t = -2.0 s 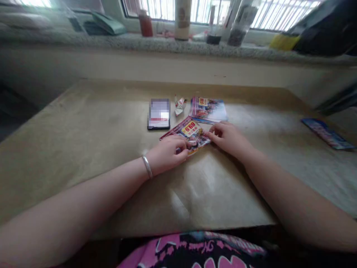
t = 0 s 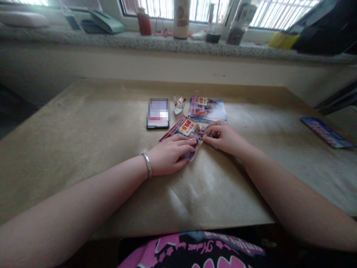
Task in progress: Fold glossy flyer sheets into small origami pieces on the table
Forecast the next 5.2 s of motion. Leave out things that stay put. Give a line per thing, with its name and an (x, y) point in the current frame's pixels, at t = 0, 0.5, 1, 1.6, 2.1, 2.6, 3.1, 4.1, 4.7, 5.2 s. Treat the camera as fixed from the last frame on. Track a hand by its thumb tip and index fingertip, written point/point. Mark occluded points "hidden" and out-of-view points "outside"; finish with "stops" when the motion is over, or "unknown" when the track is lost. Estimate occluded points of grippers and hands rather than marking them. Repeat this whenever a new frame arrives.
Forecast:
left hand: (188, 160)/(196, 154) (189, 159)/(197, 153) (191, 162)/(201, 153) (191, 163)/(198, 149) (191, 163)/(198, 149) (191, 162)/(197, 148) (189, 158)/(199, 158) (192, 162)/(192, 138) (193, 171)/(195, 126) (193, 168)/(194, 120)
right hand: (202, 138)/(203, 137) (205, 135)/(204, 136) (203, 132)/(201, 128) (199, 132)/(209, 135) (204, 125)/(212, 135) (199, 136)/(201, 132) (199, 141)/(201, 137) (200, 139)/(201, 138) (201, 145)/(196, 141) (196, 143)/(203, 141)

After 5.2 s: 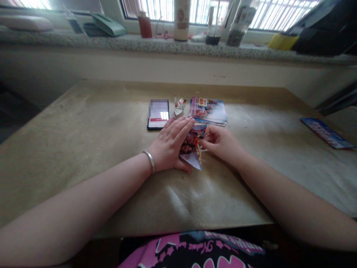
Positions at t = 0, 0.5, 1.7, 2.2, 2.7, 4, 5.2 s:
glossy creased flyer sheet: (192, 141) (187, 137) (186, 133) (186, 133) (189, 130) (190, 129) (191, 127)
left hand: (193, 168)/(194, 121) (192, 147)/(184, 110) (190, 144)/(184, 110) (191, 142)/(185, 110) (185, 138)/(191, 122) (191, 138)/(189, 135) (193, 134)/(189, 138)
right hand: (196, 143)/(203, 141) (197, 140)/(195, 137) (197, 138)/(196, 138) (197, 138)/(199, 138) (198, 137)/(201, 130) (203, 137)/(203, 136) (201, 135)/(201, 135)

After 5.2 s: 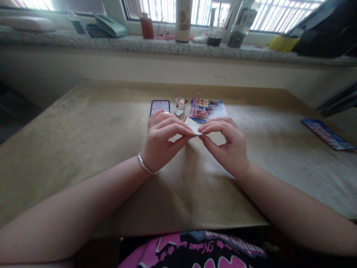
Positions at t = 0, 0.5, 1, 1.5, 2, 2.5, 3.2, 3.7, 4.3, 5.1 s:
left hand: (195, 135)/(190, 138) (193, 136)/(189, 135) (195, 137)/(191, 137) (193, 139)/(187, 142) (194, 141)/(189, 145) (193, 139)/(187, 143) (193, 141)/(184, 145) (193, 142)/(183, 143) (192, 143)/(190, 133) (182, 138)/(183, 143)
right hand: (202, 136)/(202, 135) (201, 135)/(200, 136) (199, 136)/(198, 138) (196, 139)/(194, 141) (200, 140)/(197, 142) (200, 139)/(197, 142) (203, 137)/(200, 139) (208, 133)/(205, 133) (206, 137)/(204, 139) (205, 132)/(213, 119)

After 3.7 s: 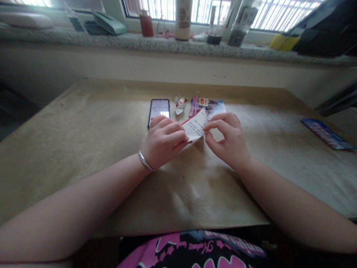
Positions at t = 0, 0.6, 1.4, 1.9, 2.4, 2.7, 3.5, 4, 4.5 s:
glossy creased flyer sheet: (195, 127) (196, 126) (196, 129) (197, 132) (196, 137) (194, 139) (192, 137) (190, 135) (190, 134)
left hand: (193, 141)/(183, 143) (192, 143)/(190, 132) (181, 137)/(183, 142) (182, 146)/(194, 129) (187, 149)/(194, 147) (191, 158)/(189, 150) (190, 160)/(195, 154) (189, 158)/(198, 154) (189, 157)/(198, 153)
right hand: (209, 132)/(205, 133) (206, 136)/(204, 138) (205, 132)/(213, 118) (212, 135)/(214, 135) (213, 141)/(211, 143) (211, 144)/(208, 144) (205, 144)/(202, 144) (205, 137)/(204, 137) (204, 132)/(206, 133)

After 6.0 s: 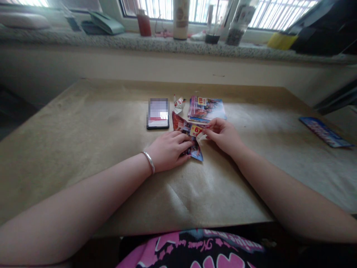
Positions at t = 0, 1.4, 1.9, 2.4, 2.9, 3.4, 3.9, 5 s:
glossy creased flyer sheet: (190, 136) (188, 140) (186, 136) (187, 134) (186, 136) (189, 133) (190, 134) (192, 128)
left hand: (191, 156)/(193, 146) (187, 147)/(193, 122) (193, 143)/(185, 130) (189, 139)/(189, 132) (193, 140)/(190, 135) (192, 137)/(191, 131) (192, 136)/(190, 136) (193, 137)/(183, 139)
right hand: (201, 131)/(208, 130) (198, 140)/(199, 139) (195, 141)/(194, 135) (198, 137)/(193, 135) (199, 137)/(193, 135) (200, 136)/(196, 135) (199, 136)/(198, 136) (201, 136)/(201, 138)

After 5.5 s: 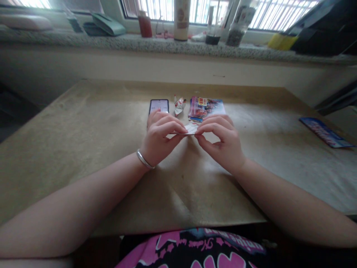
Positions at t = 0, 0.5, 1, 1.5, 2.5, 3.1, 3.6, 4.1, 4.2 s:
left hand: (189, 134)/(184, 136) (192, 137)/(188, 139) (191, 136)/(188, 140) (190, 137)/(187, 141) (188, 137)/(184, 140) (179, 133)/(178, 138) (183, 140)/(183, 143) (177, 133)/(175, 122) (177, 135)/(170, 114)
right hand: (199, 135)/(197, 136) (197, 138)/(196, 140) (196, 138)/(194, 140) (198, 138)/(196, 140) (203, 136)/(202, 137) (202, 131)/(206, 136) (201, 131)/(205, 130) (202, 130)/(210, 130) (202, 129)/(211, 129)

